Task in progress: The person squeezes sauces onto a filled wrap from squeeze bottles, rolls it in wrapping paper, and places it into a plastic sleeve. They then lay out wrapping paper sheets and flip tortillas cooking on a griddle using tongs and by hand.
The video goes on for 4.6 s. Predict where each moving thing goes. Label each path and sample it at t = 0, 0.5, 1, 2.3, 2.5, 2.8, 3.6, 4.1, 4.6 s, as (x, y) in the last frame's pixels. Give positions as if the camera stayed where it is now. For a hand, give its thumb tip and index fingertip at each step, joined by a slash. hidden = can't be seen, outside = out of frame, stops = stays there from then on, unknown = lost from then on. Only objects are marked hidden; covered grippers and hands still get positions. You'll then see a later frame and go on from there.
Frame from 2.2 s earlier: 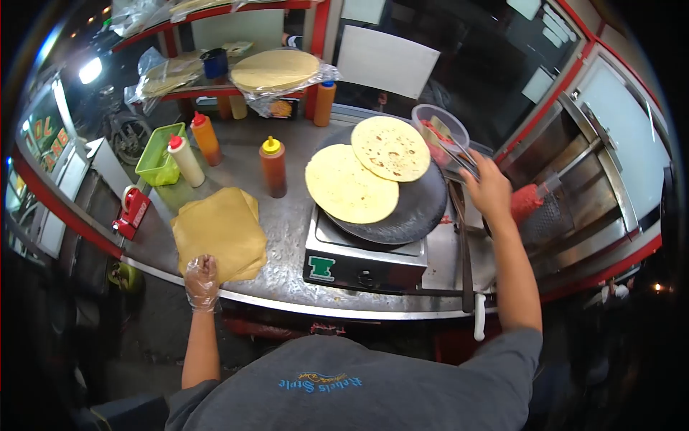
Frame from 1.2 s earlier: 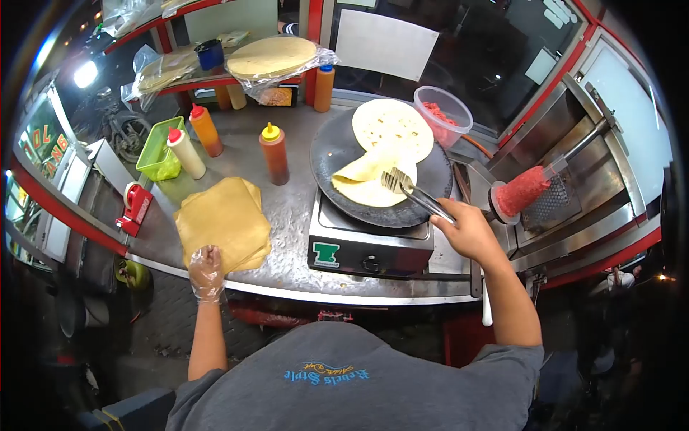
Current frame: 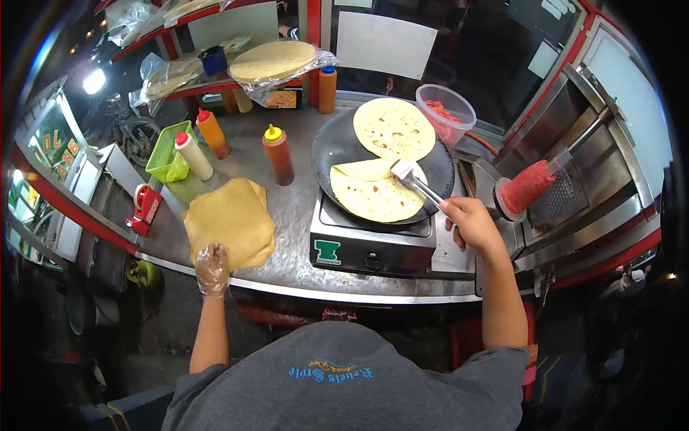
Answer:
metal tongs: (422, 187) (423, 208) (469, 220) hidden hidden hidden hidden hidden hidden
white wrapping paper with red print: hidden hidden hidden hidden hidden hidden hidden (170, 155) (222, 230)
left hand: (222, 247)/(220, 250) (222, 247)/(220, 250) (223, 248)/(221, 252) (201, 251)/(200, 251) (200, 252)/(199, 252) (198, 251)/(199, 252) (201, 251)/(201, 251) (202, 250)/(200, 243) (195, 238)/(196, 233)
right hand: (442, 201)/(441, 210) (442, 233)/(445, 214) (475, 239)/(485, 235) unknown

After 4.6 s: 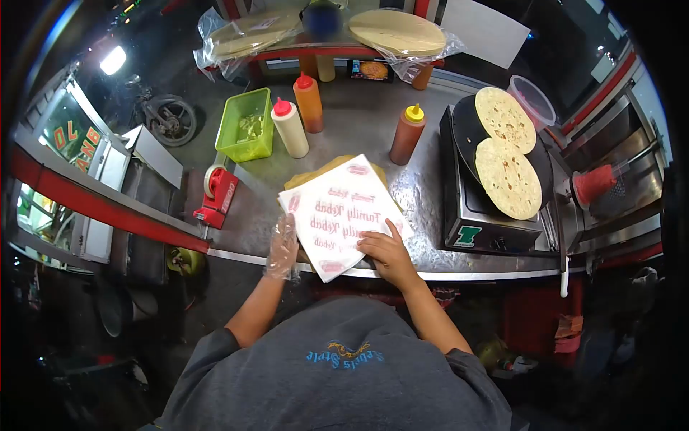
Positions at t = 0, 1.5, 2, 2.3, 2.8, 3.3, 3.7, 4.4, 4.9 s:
white wrapping paper with red print: (342, 217) (332, 217) (331, 220) (330, 220) (328, 222) (354, 234) (384, 259) (385, 237) (347, 210)
white wrapping paper with red print: hidden hidden hidden hidden hidden (307, 197) (331, 209) (328, 214) (275, 226)
left hand: (300, 226)/(298, 220) (297, 226)/(280, 221) (297, 224)/(277, 219) (298, 223)/(284, 217) (297, 224)/(273, 216) (290, 218)/(273, 215) (296, 214)/(276, 207) (299, 214)/(294, 210) (247, 212)/(225, 201)
right hand: (371, 252)/(361, 249) (360, 196)/(371, 178) (355, 197)/(364, 186) (364, 195)/(366, 192) (363, 198)/(367, 183) (393, 225)/(394, 212) (427, 252)/(427, 243) (429, 232)/(429, 217) (378, 191)/(389, 175)

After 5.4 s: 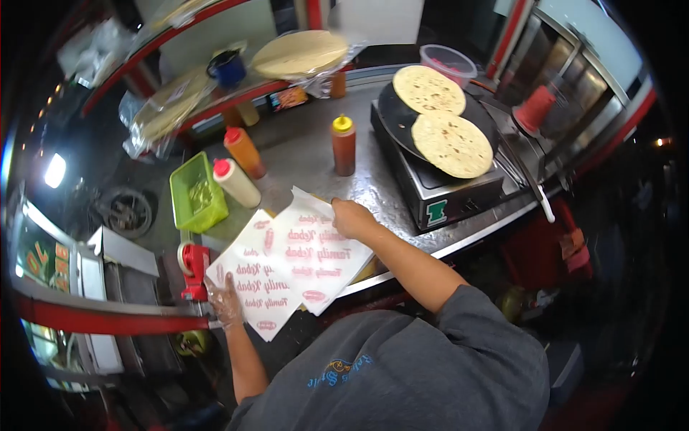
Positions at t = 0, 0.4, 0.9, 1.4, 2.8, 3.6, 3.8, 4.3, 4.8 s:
metal tongs: (510, 168) (510, 168) (502, 164) (464, 131) (481, 135) (502, 105) (462, 76) (476, 93) (476, 62)
round toasted tortilla: (452, 143) (452, 143) (452, 143) (452, 143) (455, 124) (466, 144) stops
round toasted tortilla: (428, 91) (428, 91) (428, 91) (428, 91) (428, 91) (428, 91) (427, 89) (415, 102) (425, 80)
white wrapping paper with red print: (318, 250) (350, 225) stops
left hand: (229, 273)/(201, 276) (234, 273)/(200, 269) (336, 258)/(309, 241) (333, 257)/(308, 242) (329, 258)/(306, 246) stops
right hand: (343, 217)/(340, 206) (412, 175)/(412, 148) (512, 182)/(514, 161) (488, 140)/(486, 123) (509, 147)/(504, 130) (514, 108)/(517, 120) (478, 83)/(475, 88) (485, 89)/(490, 98) (493, 67)/(491, 73)

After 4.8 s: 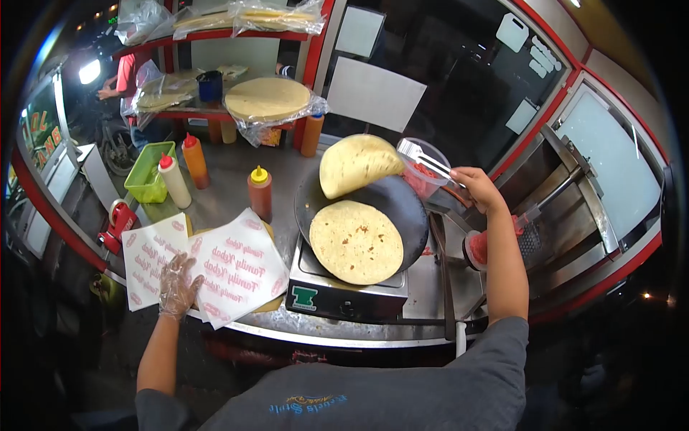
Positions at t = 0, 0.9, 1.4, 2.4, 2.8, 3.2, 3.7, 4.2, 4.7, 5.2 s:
metal tongs: (431, 164) (403, 186) (401, 218) (362, 237) (371, 232) (410, 257) (453, 229) (415, 206) (379, 245) (440, 229)
round toasted tortilla: (356, 241) (356, 241) (356, 241) (356, 241) (356, 241) (356, 241) (356, 241) (369, 194) (357, 227) (352, 243)
round toasted tortilla: (358, 165) (374, 178) stops
right hand: (448, 174)/(446, 182) (418, 201)/(426, 191) (416, 238)/(424, 225) (384, 254)/(395, 243) (393, 255)/(396, 233) (447, 265)/(437, 251) (468, 242)/(461, 225) (434, 233)/(434, 225) (416, 268)/(411, 252) (449, 257)/(454, 241)

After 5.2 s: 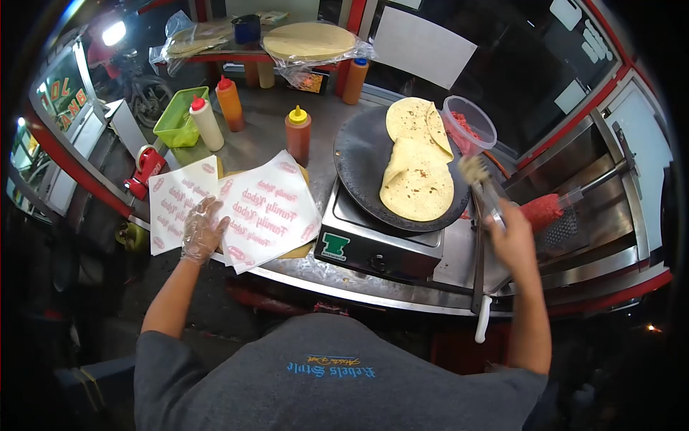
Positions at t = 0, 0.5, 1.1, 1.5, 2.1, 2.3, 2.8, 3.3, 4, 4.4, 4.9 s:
metal tongs: (483, 192) (463, 194) (499, 162) (438, 173) (449, 161) (438, 159) (413, 183) (231, 263) (305, 222) (446, 220) (460, 199)
round toasted tortilla: (417, 181) (417, 181) (417, 181) (417, 181) (417, 181) (417, 181) (417, 181) (417, 181) (417, 181) (417, 181) (394, 182)
right hand: (490, 223)/(497, 207) (479, 227)/(482, 204) (494, 172)/(494, 178) (449, 189)/(459, 174) (457, 179)/(468, 168) (447, 175)/(458, 165) (408, 218)/(423, 204) (238, 291)/(245, 275) (307, 261)/(322, 236) (475, 245)/(471, 225) (466, 221)/(471, 220)

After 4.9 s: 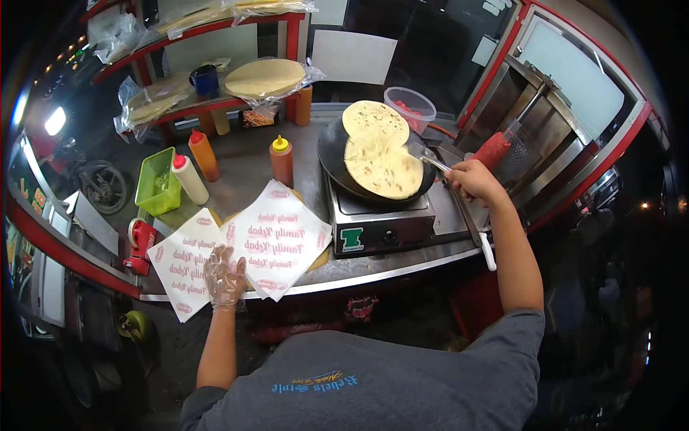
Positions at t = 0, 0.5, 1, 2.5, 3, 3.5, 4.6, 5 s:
metal tongs: (433, 162) (447, 177) (443, 136) (395, 91) (408, 122) (406, 145) (446, 210) (446, 210)
round toasted tortilla: (383, 167) (373, 172) (388, 152) (381, 180) stops
round toasted tortilla: (376, 122) (376, 122) (376, 122) (369, 103) (365, 132) (370, 125) stops
right hand: (444, 174)/(446, 174) (472, 184)/(464, 169) (447, 158)/(448, 148) (420, 101)/(417, 105) (427, 127)/(428, 130) (419, 153)/(424, 144) (386, 243)/(398, 236) (393, 248)/(402, 244)

